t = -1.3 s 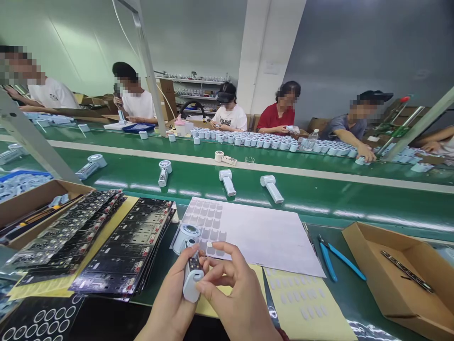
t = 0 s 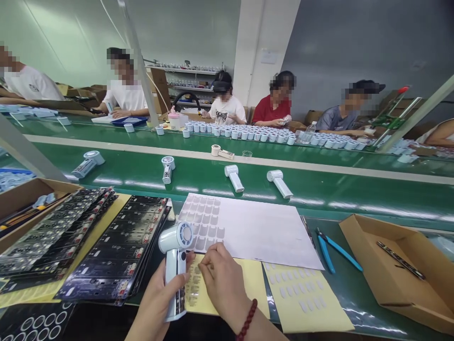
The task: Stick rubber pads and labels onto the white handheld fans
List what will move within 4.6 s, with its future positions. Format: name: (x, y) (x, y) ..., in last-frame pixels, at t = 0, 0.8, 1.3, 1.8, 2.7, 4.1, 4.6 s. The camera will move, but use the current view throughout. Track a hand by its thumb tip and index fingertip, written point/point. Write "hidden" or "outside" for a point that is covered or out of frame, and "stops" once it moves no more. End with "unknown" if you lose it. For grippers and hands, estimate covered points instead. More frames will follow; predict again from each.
white handheld fan: (176, 265) (210, 236) (215, 192) (220, 170) hidden (250, 178) (250, 178)
white handheld fan: (167, 169) (167, 169) (167, 169) (167, 169) (236, 188) (189, 261) (180, 249)
left hand: (192, 269)/(188, 253) (201, 224)/(206, 219) (221, 196)/(219, 192) (217, 163)/(210, 162) (240, 187)/(246, 188) (195, 249)/(196, 248) (192, 248)/(191, 242)
right hand: (204, 266)/(201, 273) (210, 257)/(214, 264) (234, 223)/(233, 209) (227, 243)/(216, 223) (255, 206)/(260, 198) (195, 292)/(207, 249) (214, 257)/(213, 253)

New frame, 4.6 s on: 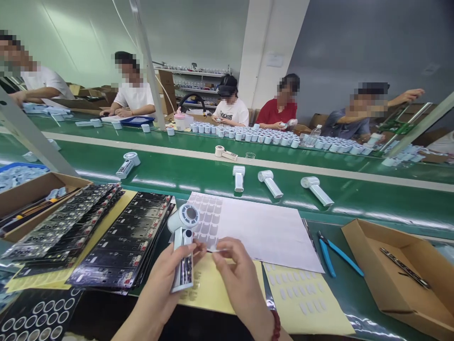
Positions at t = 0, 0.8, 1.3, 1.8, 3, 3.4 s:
white handheld fan: (183, 244) (187, 249) (185, 251) (184, 252) (213, 236) (223, 215)
left hand: (195, 244)/(193, 238) (203, 252)/(198, 237) (197, 251)/(197, 240) (196, 253)/(195, 239) (208, 228)/(212, 223) (222, 222)/(221, 208)
right hand: (216, 253)/(214, 250) (208, 265)/(208, 268) (206, 268)/(207, 270) (201, 275)/(200, 280) (219, 253)/(221, 257) (226, 238)/(219, 231)

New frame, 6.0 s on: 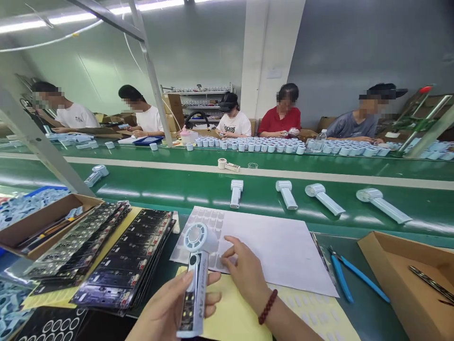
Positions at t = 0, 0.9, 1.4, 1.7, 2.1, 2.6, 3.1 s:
white handheld fan: hidden (189, 273) (189, 271) (190, 273) (173, 276) (173, 295) (201, 267)
right hand: (227, 259)/(222, 241) (193, 298)/(202, 259) (193, 297)/(202, 259) (193, 298)/(203, 257) (208, 284)/(208, 283) (201, 308)/(196, 318) (201, 290)/(204, 296)

